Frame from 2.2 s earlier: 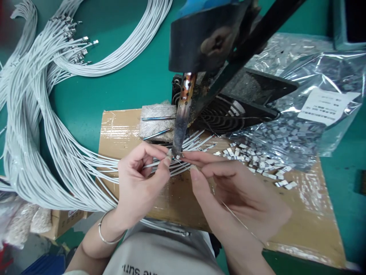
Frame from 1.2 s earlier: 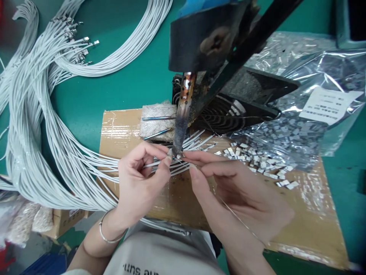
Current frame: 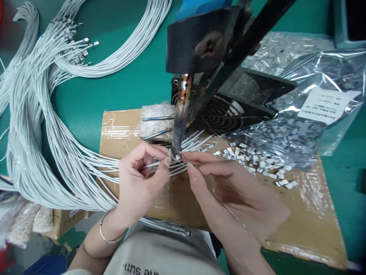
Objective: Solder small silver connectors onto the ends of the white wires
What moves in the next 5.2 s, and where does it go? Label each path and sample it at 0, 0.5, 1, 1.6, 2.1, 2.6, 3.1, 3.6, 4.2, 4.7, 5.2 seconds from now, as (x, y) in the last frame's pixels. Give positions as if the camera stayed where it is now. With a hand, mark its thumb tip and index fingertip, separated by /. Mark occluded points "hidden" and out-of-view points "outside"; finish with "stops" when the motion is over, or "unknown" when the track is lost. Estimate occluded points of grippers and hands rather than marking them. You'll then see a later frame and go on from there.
thin solder wire: (226, 207) (227, 207) (227, 208) (226, 206) (224, 203) (221, 201) (219, 203) (218, 203) (215, 200) (215, 200) (232, 211)
right hand: (187, 170)/(192, 175) (187, 169)/(191, 174) (188, 168)/(191, 174) (188, 168)/(191, 175) (186, 168)/(188, 172) (185, 169)/(187, 171) (185, 169)/(187, 174) (185, 168)/(185, 172) (185, 168)/(184, 171) (186, 166)/(183, 171) (200, 165)/(200, 170)

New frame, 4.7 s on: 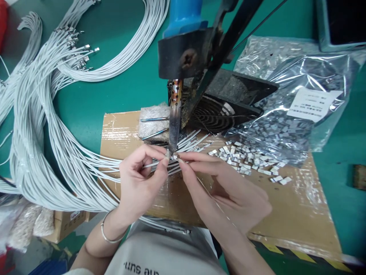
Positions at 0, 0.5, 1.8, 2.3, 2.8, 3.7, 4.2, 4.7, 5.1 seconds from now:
thin solder wire: (210, 195) (226, 204) hidden (298, 222) (282, 226) (251, 222) (249, 219) (248, 222) (245, 215)
white wire with silver connector: (150, 165) (153, 169) (144, 187) (182, 208) (176, 189) (179, 190) (180, 193) stops
left hand: (168, 159)/(167, 165) (171, 163)/(169, 169) (142, 183)/(147, 186) (178, 210)/(184, 208) (187, 186)/(184, 189) (197, 188)/(188, 196) (200, 193)/(188, 199) (195, 191)/(188, 199) (193, 196)/(189, 203)
right hand: (183, 164)/(180, 168) (196, 162)/(196, 166) (349, 185)/(272, 178) (240, 178)/(237, 178) (228, 183)/(227, 183) (200, 189)/(195, 192) (201, 193)/(196, 198) (203, 192)/(196, 194) (201, 195)/(197, 199)

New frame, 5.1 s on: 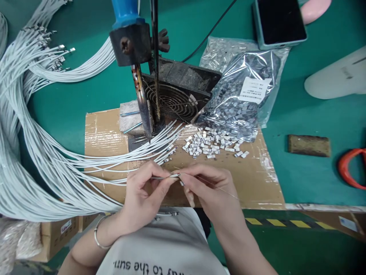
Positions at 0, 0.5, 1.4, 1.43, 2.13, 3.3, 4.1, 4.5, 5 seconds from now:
red-handled scissors: (354, 165) (354, 165) (354, 165) (354, 165) (354, 165) outside (188, 239) (191, 237) (187, 238)
thin solder wire: (210, 183) (211, 187) (195, 192) (195, 190) (219, 184) hidden (215, 240) (217, 240) (213, 240)
white wire with silver connector: (160, 177) (155, 179) (156, 169) (156, 169) (154, 175) (152, 209) (153, 200) stops
left hand: (172, 177)/(169, 184) (169, 175)/(161, 184) (167, 162)/(165, 169) (168, 162)/(165, 169) (167, 169)/(168, 175) (168, 202)/(176, 208) (166, 196)/(170, 204) stops
right hand: (178, 174)/(175, 178) (169, 180)/(171, 183) (172, 173)/(163, 167) (172, 173)/(163, 166) (188, 164)/(183, 163) (314, 187)/(330, 191) (177, 209)/(204, 231) (182, 211)/(204, 230) (175, 210)/(200, 229)

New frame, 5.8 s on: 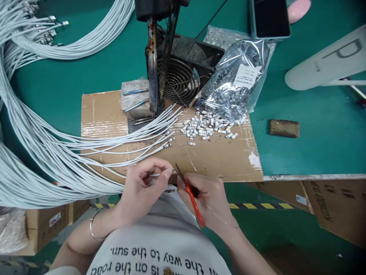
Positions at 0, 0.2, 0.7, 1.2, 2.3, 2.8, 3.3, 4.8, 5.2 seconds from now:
red-handled scissors: (190, 193) (198, 189) (192, 193) (192, 193) (200, 184) (194, 179) (209, 182) (195, 185) (327, 170)
thin solder wire: (209, 208) (216, 201) (210, 203) (209, 203) (216, 194) (202, 183) (224, 188) (212, 196) (215, 194)
white wire with silver connector: (154, 175) (154, 174) (159, 173) (159, 173) (157, 174) (157, 178) (154, 169) (158, 169) (149, 181)
left hand: (171, 170)/(171, 177) (171, 167)/(172, 176) (170, 166)/(173, 174) (171, 167)/(171, 176) (169, 169)/(160, 180) (169, 182)/(161, 185) (167, 168)/(170, 175) (173, 168)/(171, 175) (167, 172)/(168, 181)
right hand: (180, 182)/(198, 199) (184, 177)/(206, 196) (184, 183)/(209, 197) (181, 183)/(206, 195) (171, 175)/(167, 173) (168, 179)/(167, 189) (182, 169)/(195, 182) (183, 174)/(205, 193) (259, 141)/(267, 183)

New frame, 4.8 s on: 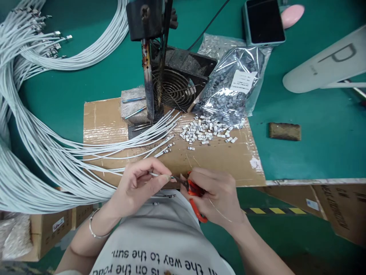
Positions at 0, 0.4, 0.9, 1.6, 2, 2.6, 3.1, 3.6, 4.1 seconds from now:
red-handled scissors: (193, 191) (321, 178) (196, 187) (194, 184) (194, 185) (264, 179) (192, 187) stops
thin solder wire: (212, 202) (214, 200) (218, 198) (215, 199) stops
white wire with silver connector: (157, 175) (148, 187) (154, 171) (156, 172) (155, 174) (148, 174) (153, 173) (154, 175) (155, 176)
left hand: (171, 174)/(170, 181) (166, 178)/(167, 187) (169, 167)/(167, 175) (172, 168)/(170, 177) (172, 170)/(169, 179) (161, 166)/(165, 176) (167, 164)/(168, 175) (168, 167)/(168, 178) (170, 169)/(169, 178)
right hand: (182, 180)/(205, 199) (254, 147)/(266, 189) (188, 172)/(213, 194) (187, 172)/(206, 196) (185, 171)/(203, 195) (218, 161)/(220, 188) (184, 170)/(202, 194) (184, 173)/(203, 196) (185, 177)/(205, 199)

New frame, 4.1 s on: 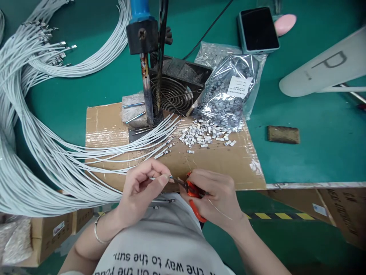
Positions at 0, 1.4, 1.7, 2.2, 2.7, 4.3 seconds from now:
red-handled scissors: (192, 192) (191, 190) (240, 184) (190, 192) (190, 193) (329, 158)
white wire with silver connector: (154, 179) (156, 177) (152, 178) (154, 177) (155, 177) (143, 205)
left hand: (169, 172)/(168, 181) (170, 172)/(170, 181) (164, 171)/(168, 178) (166, 170)/(168, 177) (165, 170)/(168, 178) (160, 206)/(148, 208)
right hand: (184, 180)/(204, 202) (184, 175)/(200, 199) (210, 165)/(214, 195) (182, 181)/(202, 197) (183, 180)/(200, 198) (258, 148)/(244, 163)

